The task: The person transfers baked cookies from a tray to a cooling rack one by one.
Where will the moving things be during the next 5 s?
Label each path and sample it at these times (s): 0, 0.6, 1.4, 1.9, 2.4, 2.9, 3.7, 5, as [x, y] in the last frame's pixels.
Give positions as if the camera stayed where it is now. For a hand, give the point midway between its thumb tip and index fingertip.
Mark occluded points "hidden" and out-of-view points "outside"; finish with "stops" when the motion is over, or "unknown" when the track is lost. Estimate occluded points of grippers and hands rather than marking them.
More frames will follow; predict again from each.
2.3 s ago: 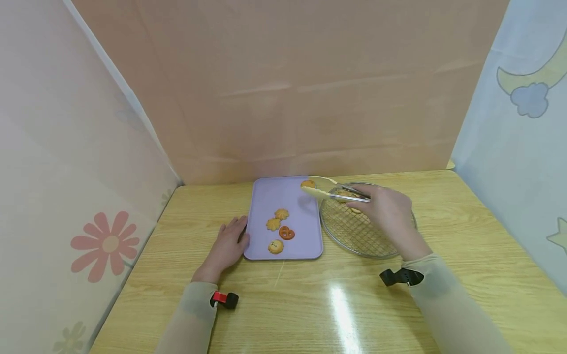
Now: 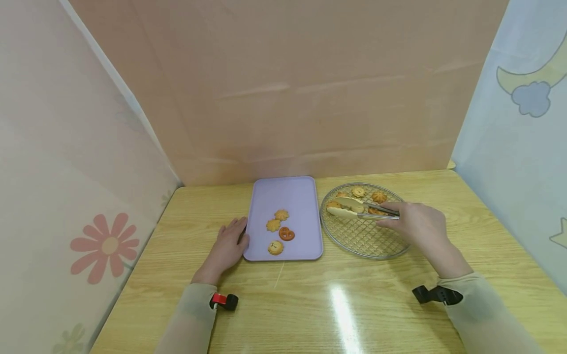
metal tongs with yellow tips: [363, 209] [363, 210] [360, 204] [351, 204] [330, 207] [322, 216] [319, 226] [318, 228]
right hand: [386, 217] [386, 217] [382, 212] [372, 211] [352, 215] [344, 221] [340, 230] [338, 231]

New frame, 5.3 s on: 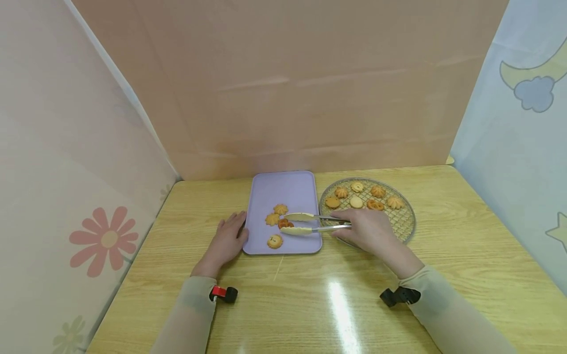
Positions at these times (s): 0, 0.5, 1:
metal tongs with yellow tips: [317, 223] [318, 221] [323, 212]
brown pretzel-shaped cookie: [285, 225] [287, 222] [291, 212]
right hand: [337, 226] [338, 225] [346, 218]

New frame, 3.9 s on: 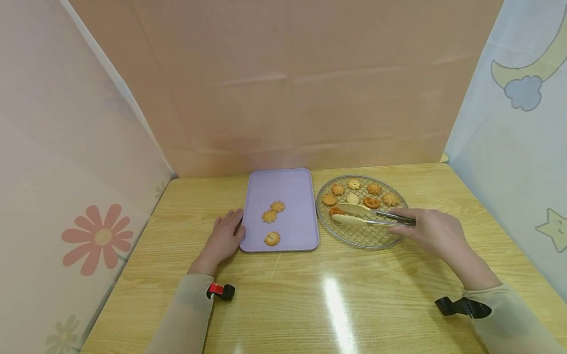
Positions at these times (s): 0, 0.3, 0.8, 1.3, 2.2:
metal tongs with yellow tips: [373, 217] [373, 218] [373, 218] [369, 209] [331, 202]
right hand: [396, 224] [396, 224] [396, 224] [392, 217] [352, 207]

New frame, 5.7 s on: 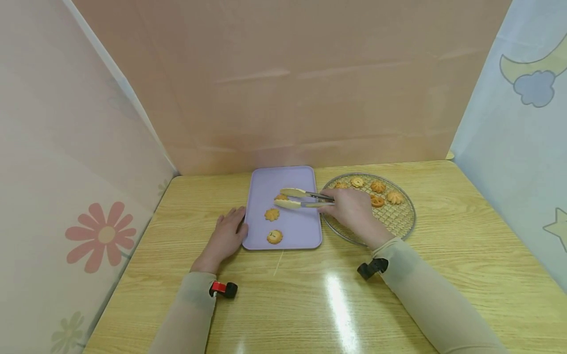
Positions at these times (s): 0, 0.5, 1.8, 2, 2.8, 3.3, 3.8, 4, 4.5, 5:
metal tongs with yellow tips: [307, 199] [308, 198] [334, 190] [340, 191] [367, 199] [382, 203] [392, 209] [393, 212] [395, 217] [395, 218]
golden flower-shaped cookie: [281, 199] [283, 196] [305, 184] [311, 186] [334, 189] [348, 194] [357, 199] [359, 203] [361, 209] [361, 211]
right hand: [323, 205] [325, 203] [356, 197] [363, 197] [392, 206] [408, 211] [417, 218] [419, 221] [421, 226] [421, 228]

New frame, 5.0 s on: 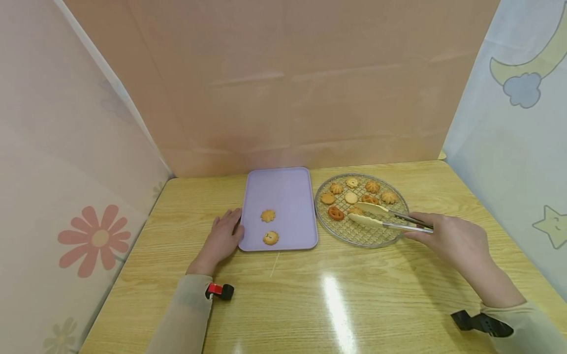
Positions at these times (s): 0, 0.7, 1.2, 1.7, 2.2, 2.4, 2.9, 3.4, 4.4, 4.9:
metal tongs with yellow tips: [390, 218] [390, 218] [373, 207] [347, 199] [323, 199] [316, 200] [305, 201] [295, 206] [293, 213] [293, 212]
right hand: [416, 228] [416, 226] [398, 215] [370, 208] [342, 207] [337, 206] [324, 206] [315, 209] [312, 215] [312, 215]

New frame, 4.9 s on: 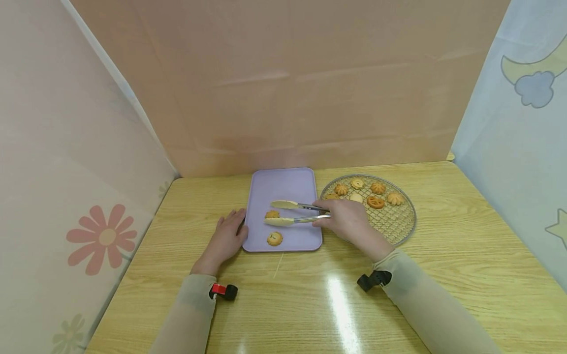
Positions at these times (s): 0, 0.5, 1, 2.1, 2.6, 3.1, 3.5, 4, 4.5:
metal tongs with yellow tips: [298, 213] [298, 214] [298, 213] [302, 207] [303, 208] [303, 208] [302, 206] [307, 199] [312, 193]
golden flower-shaped cookie: [272, 215] [272, 214] [272, 213] [277, 206] [278, 207] [278, 207] [279, 205] [281, 196] [285, 190]
right hand: [317, 217] [317, 217] [317, 217] [321, 211] [322, 211] [322, 212] [323, 210] [326, 205] [332, 200]

